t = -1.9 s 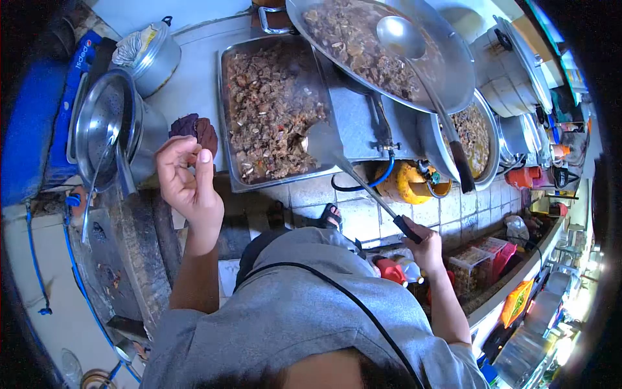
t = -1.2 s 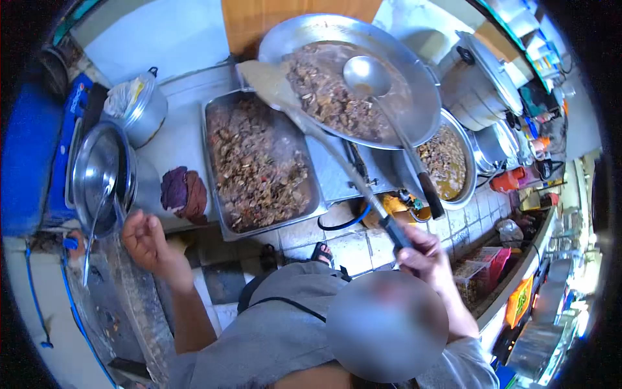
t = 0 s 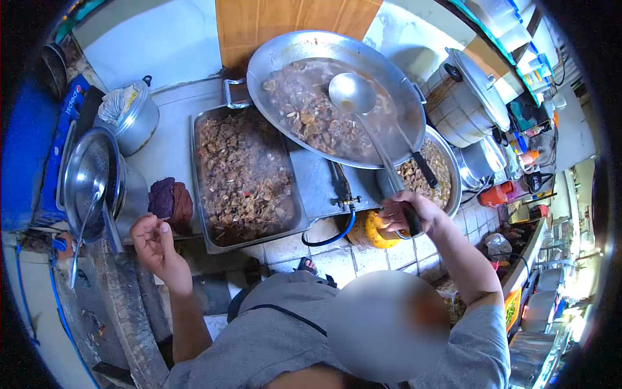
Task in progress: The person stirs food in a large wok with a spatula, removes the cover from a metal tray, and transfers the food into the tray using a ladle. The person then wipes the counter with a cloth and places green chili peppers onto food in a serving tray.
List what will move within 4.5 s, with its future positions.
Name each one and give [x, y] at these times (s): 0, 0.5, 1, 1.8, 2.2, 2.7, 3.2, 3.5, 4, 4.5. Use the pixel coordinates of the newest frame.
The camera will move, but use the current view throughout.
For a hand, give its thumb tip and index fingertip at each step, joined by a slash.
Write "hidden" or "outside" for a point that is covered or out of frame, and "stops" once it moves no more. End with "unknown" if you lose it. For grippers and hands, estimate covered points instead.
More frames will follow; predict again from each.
long metal ladle with black handle: [377, 148] [397, 98] [368, 132] [366, 138] [402, 145] [420, 151] [393, 191] [332, 251] [287, 254] [277, 209]
left hand: [163, 225]/[155, 220] [159, 228]/[151, 222] [148, 239]/[141, 233] [152, 225]/[145, 218] [166, 242]/[158, 235] [170, 293]/[162, 289] [134, 302]/[125, 297] [126, 308]/[118, 304] [127, 321]/[119, 317] [131, 324]/[122, 320]
right hand: [395, 195]/[394, 202] [417, 155]/[419, 154] [387, 166]/[395, 165] [406, 164]/[403, 166] [452, 177]/[443, 179] [482, 184]/[469, 185] [498, 266]/[474, 260] [449, 324]/[422, 315] [337, 298]/[339, 292] [303, 264]/[303, 263]

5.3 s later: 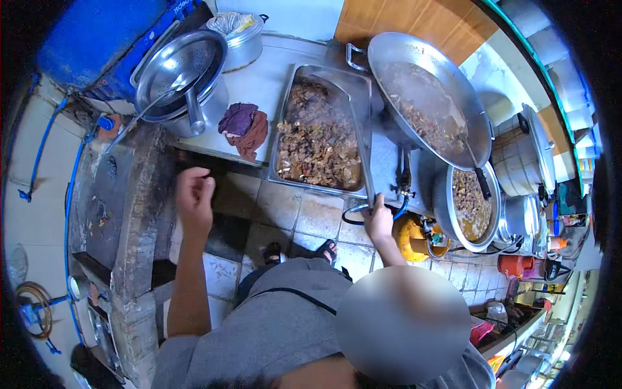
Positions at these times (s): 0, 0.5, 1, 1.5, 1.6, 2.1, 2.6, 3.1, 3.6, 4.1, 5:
long metal ladle with black handle: [361, 148] [348, 163] [346, 170] [368, 182] [372, 179] [468, 148] [476, 121] [443, 118] [439, 111] [456, 116] [458, 139]
left hand: [208, 183]/[206, 174] [250, 180]/[249, 171] [233, 189]/[231, 181] [227, 191]/[224, 185] [231, 187]/[230, 182] [245, 179]/[244, 172] [221, 199]/[220, 196] [209, 206]/[209, 204] [207, 203]/[207, 200] [213, 192]/[213, 190] [231, 177]/[231, 173]
right hand: [369, 211]/[377, 201] [378, 228]/[384, 205] [398, 218]/[391, 196] [415, 255]/[415, 233] [417, 260]/[419, 238] [470, 235]/[471, 226] [473, 153]/[473, 157] [448, 143]/[454, 145] [458, 127]/[466, 131] [488, 143]/[493, 147] [523, 203]/[508, 197]

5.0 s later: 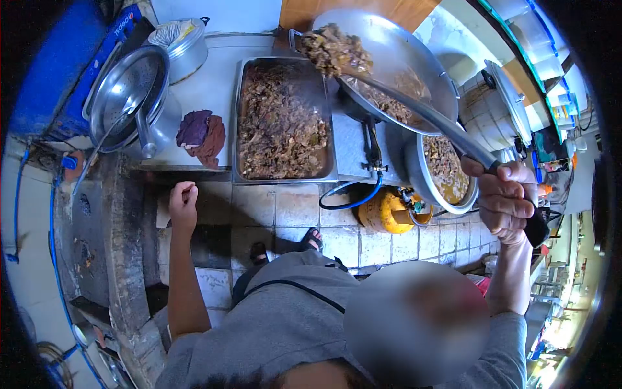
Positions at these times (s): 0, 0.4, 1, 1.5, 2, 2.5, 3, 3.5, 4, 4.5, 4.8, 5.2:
long metal ladle with black handle: [418, 107] [365, 152] [338, 152] [317, 121] [309, 107] [344, 115] [448, 127] [428, 141] [399, 111] [427, 120] [448, 121] [450, 114]
left hand: [194, 190]/[193, 186] [181, 200]/[181, 195] [177, 208]/[176, 204] [175, 206]/[174, 203] [166, 220]/[165, 217] [188, 201]/[188, 197] [200, 196]/[200, 193] [190, 208]/[191, 207] [198, 194]/[199, 192] [199, 202]/[199, 201] [210, 192]/[209, 189] [202, 190]/[202, 187]
right hand: [504, 166]/[487, 163] [438, 206]/[426, 204] [357, 208]/[356, 202] [327, 172]/[332, 167] [331, 161]/[335, 150] [378, 213]/[381, 195] [468, 181]/[469, 175] [439, 170]/[444, 172] [411, 124]/[420, 128] [461, 146]/[463, 150] [484, 151]/[479, 151] [501, 151]/[497, 153]

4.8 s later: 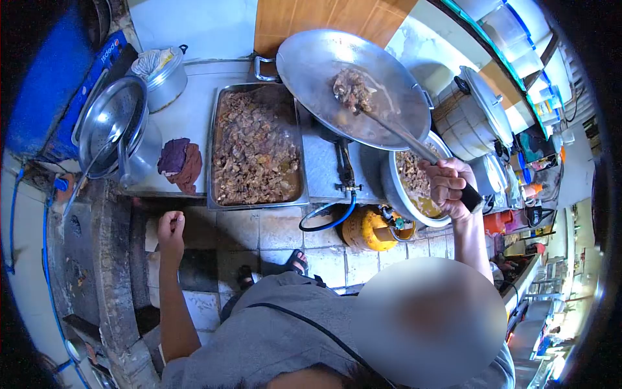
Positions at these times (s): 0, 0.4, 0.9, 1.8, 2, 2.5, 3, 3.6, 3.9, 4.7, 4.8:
long metal ladle with black handle: [400, 134] [394, 127] [332, 160] [278, 141] [281, 136] [281, 134] [313, 123] [398, 104] [370, 108] [369, 120] [378, 121]
left hand: [181, 218]/[181, 216] [174, 217]/[174, 214] [159, 222]/[160, 220] [150, 251]/[151, 251] [148, 251]/[150, 251] [153, 255]/[155, 255] [170, 237]/[172, 238] [175, 238]/[177, 237] [168, 251]/[171, 251] [171, 238]/[176, 237] [174, 234]/[179, 234]
right hand: [444, 161]/[437, 162] [456, 158]/[450, 161] [407, 194]/[380, 197] [292, 185]/[292, 187] [289, 180]/[292, 179] [312, 189]/[315, 178] [350, 222]/[350, 201] [398, 135]/[399, 137] [372, 128]/[377, 130] [409, 137]/[418, 142] [419, 140]/[428, 145]

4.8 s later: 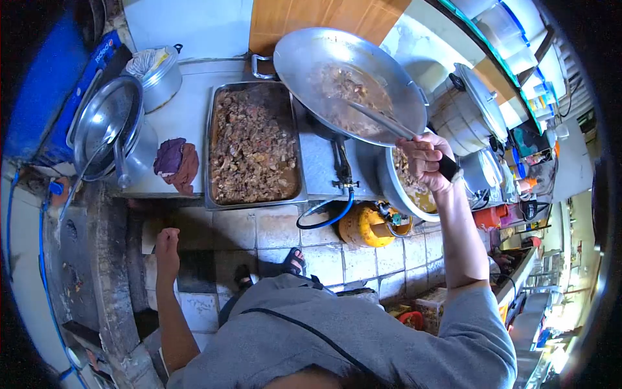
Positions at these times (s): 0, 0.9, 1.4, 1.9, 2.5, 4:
long metal ladle with black handle: [379, 118] [352, 148] [297, 181] [303, 174] [307, 170] [344, 119]
left hand: [173, 235]/[178, 235] [169, 230]/[174, 230] [161, 240]/[167, 240] [164, 240]/[169, 240] [166, 238]/[171, 238] unknown
right hand: [419, 136]/[428, 141] [433, 188]/[405, 186] [349, 228]/[336, 224] [324, 234]/[322, 224] [339, 253]/[341, 234] [377, 137]/[368, 138]

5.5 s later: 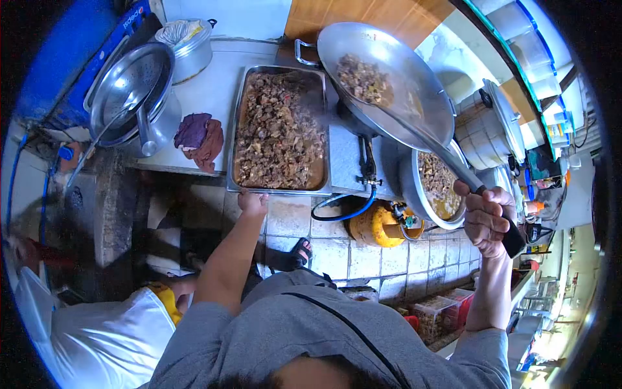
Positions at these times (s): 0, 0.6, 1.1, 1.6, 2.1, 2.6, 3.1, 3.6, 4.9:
long metal ladle with black handle: [428, 142] [397, 100] [343, 124] [325, 111] [335, 103] [402, 88] [430, 81] [406, 91] [448, 131]
left hand: [244, 182]/[252, 181] [243, 193]/[249, 190] [242, 196]/[246, 194] [237, 198]/[242, 195] [237, 197]/[242, 193] [245, 193]/[248, 191] [238, 193]/[242, 194] [236, 194]/[240, 194] [218, 205]/[222, 206]
right hand: [491, 191]/[473, 184] [470, 154]/[447, 144] [374, 177]/[370, 173] [338, 168]/[339, 160] [365, 179]/[367, 167] [417, 176]/[416, 157] [428, 114]/[425, 111] [425, 108]/[430, 111] [511, 197]/[494, 187]

